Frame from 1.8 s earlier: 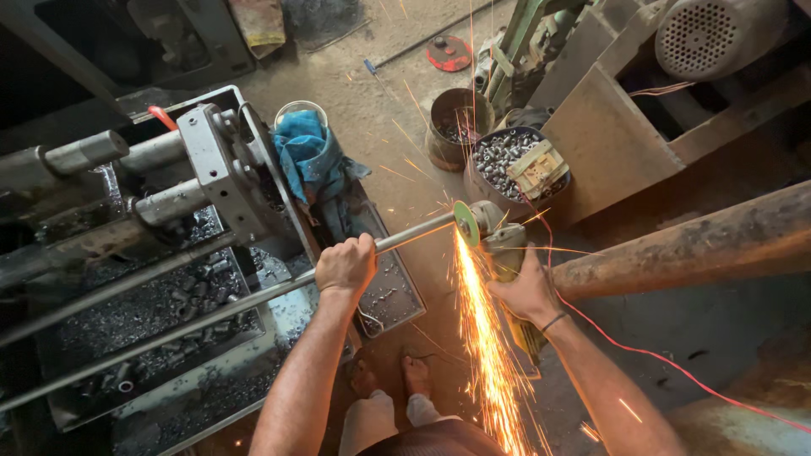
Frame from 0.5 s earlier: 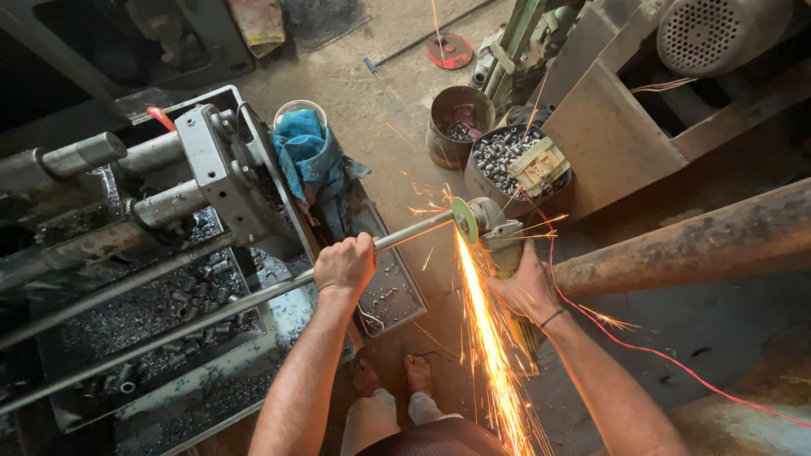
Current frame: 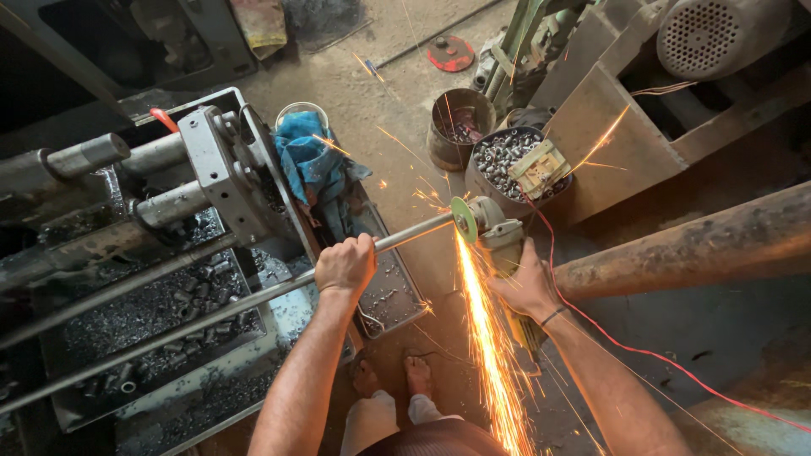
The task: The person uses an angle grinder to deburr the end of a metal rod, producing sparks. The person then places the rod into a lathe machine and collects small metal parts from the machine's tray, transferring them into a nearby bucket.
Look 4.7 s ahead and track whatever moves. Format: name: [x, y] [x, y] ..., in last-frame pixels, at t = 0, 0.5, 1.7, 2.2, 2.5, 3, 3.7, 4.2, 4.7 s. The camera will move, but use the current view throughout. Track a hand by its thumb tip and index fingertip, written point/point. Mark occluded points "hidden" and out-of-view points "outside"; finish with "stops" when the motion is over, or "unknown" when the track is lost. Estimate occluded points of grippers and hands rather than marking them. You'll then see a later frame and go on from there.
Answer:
long steel rod: [228, 312] [227, 312] [222, 312] [220, 311] [219, 311] [217, 310] [216, 311] [214, 311] [210, 307]
yellow angle grinder with green disc: [504, 258] [505, 253] [503, 263] [501, 259] [501, 260] [499, 260] [498, 258] [497, 258] [493, 288]
left hand: [375, 240]/[361, 252] [376, 238]/[363, 251] [366, 246]/[359, 251] stops
right hand: [490, 278]/[519, 241] [491, 274]/[517, 240] [486, 285]/[526, 242] [485, 281]/[517, 242] [486, 282]/[519, 241] [485, 284]/[520, 245] [482, 281]/[515, 241] [481, 280]/[507, 241] [480, 308]/[504, 272]

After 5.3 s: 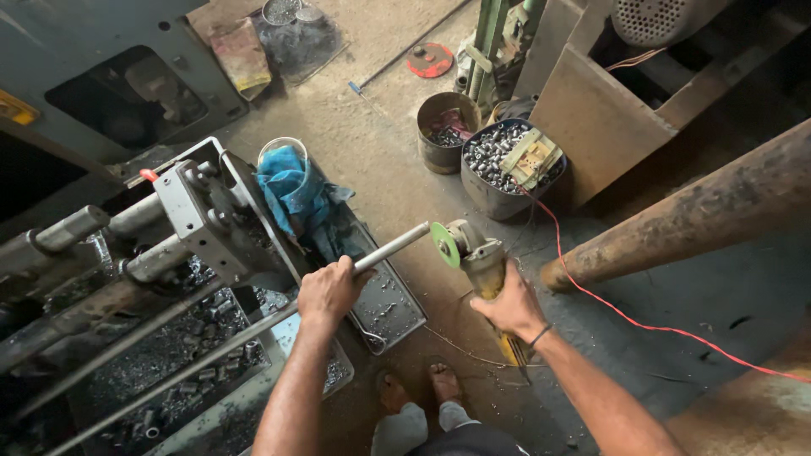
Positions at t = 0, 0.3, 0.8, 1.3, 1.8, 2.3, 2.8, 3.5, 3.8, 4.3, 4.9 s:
yellow angle grinder with green disc: [488, 276] [490, 270] [495, 269] [496, 263] [505, 257] [510, 256] [510, 259] [512, 256] [511, 256] [508, 258] [507, 248]
left hand: [374, 272]/[345, 276] [380, 270]/[349, 277] [381, 267]/[352, 277] [386, 267]/[355, 276] [392, 263]/[363, 272] [395, 261]/[366, 271] stops
right hand: [475, 300]/[499, 261] [479, 292]/[502, 256] [485, 291]/[511, 253] [485, 286]/[514, 245] [493, 284]/[530, 235] [498, 280]/[530, 235] [498, 282]/[522, 243] [501, 280]/[526, 241] [498, 282]/[528, 238] [496, 281]/[524, 240] [493, 273]/[521, 229]

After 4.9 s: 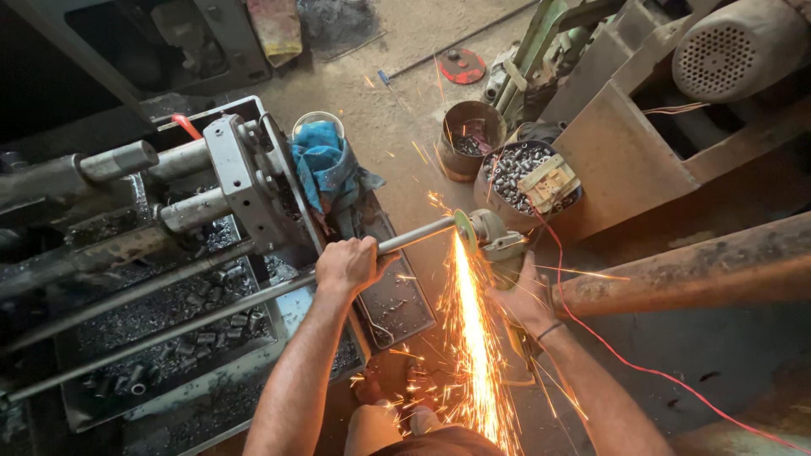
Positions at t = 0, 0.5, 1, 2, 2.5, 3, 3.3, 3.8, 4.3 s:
long steel rod: [232, 309] [234, 308] [234, 308] [234, 309] [229, 307] [237, 303] [250, 307] [247, 313] [235, 317]
yellow angle grinder with green disc: [507, 267] [508, 269] [508, 269] [506, 260] [525, 293] [501, 295] [501, 297] [491, 298] [491, 299]
left hand: [398, 256]/[365, 262] [399, 256]/[367, 261] [399, 256]/[368, 262] [397, 258]/[369, 262] [385, 257]/[357, 258] [373, 263]/[347, 262] [382, 269]/[356, 267] [378, 274]/[349, 275] [380, 275]/[351, 275]
right hand: [489, 289]/[523, 252] [491, 289]/[523, 251] [494, 287]/[528, 250] [489, 278]/[518, 243] [506, 317]/[535, 278] [479, 316]/[504, 284] [479, 317]/[511, 281] [472, 317]/[505, 278] [474, 317]/[504, 283]

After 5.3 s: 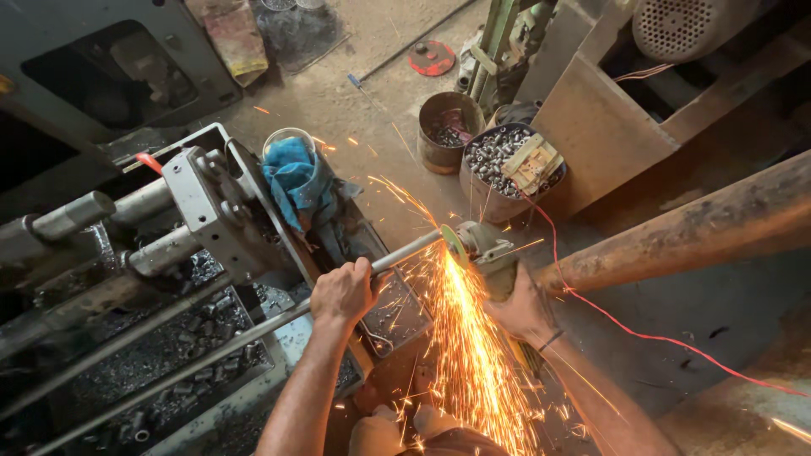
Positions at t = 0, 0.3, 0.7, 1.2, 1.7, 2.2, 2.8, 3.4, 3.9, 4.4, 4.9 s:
right hand: [486, 299]/[512, 259] [492, 295]/[512, 259] [492, 295]/[519, 250] [491, 294]/[514, 253] [491, 297]/[527, 250] [492, 295]/[525, 251] [489, 292]/[514, 254] [487, 292]/[523, 248] [490, 292]/[514, 255] [486, 293]/[518, 251] [484, 294]/[507, 259]

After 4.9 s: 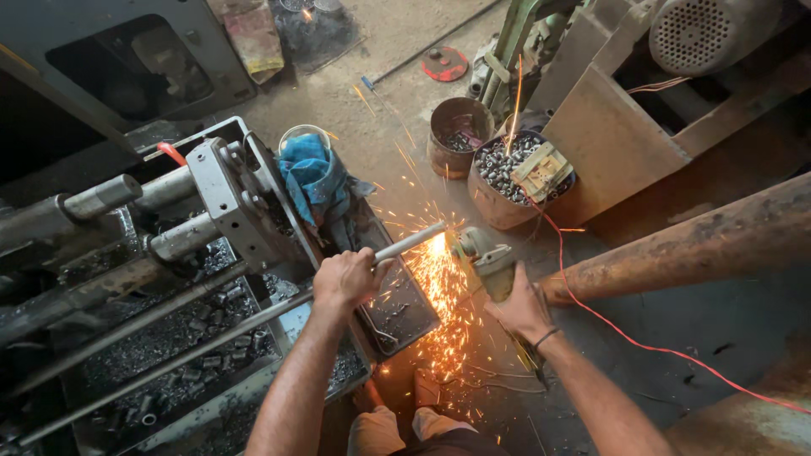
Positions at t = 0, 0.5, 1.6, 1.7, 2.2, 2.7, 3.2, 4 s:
yellow angle grinder with green disc: [498, 281] [494, 301] [491, 286] [492, 284] [496, 277] [500, 275] stops
left hand: [392, 262]/[366, 271] [374, 257]/[348, 270] [381, 264]/[356, 277] [382, 264]/[361, 275] [386, 262]/[367, 274] [388, 260]/[368, 274] [388, 258]/[369, 273] [391, 255]/[375, 267]
right hand: [487, 299]/[512, 266] [480, 324]/[504, 287] [480, 306]/[504, 267] [481, 305]/[507, 263] [483, 299]/[506, 259] [491, 297]/[514, 256] stops

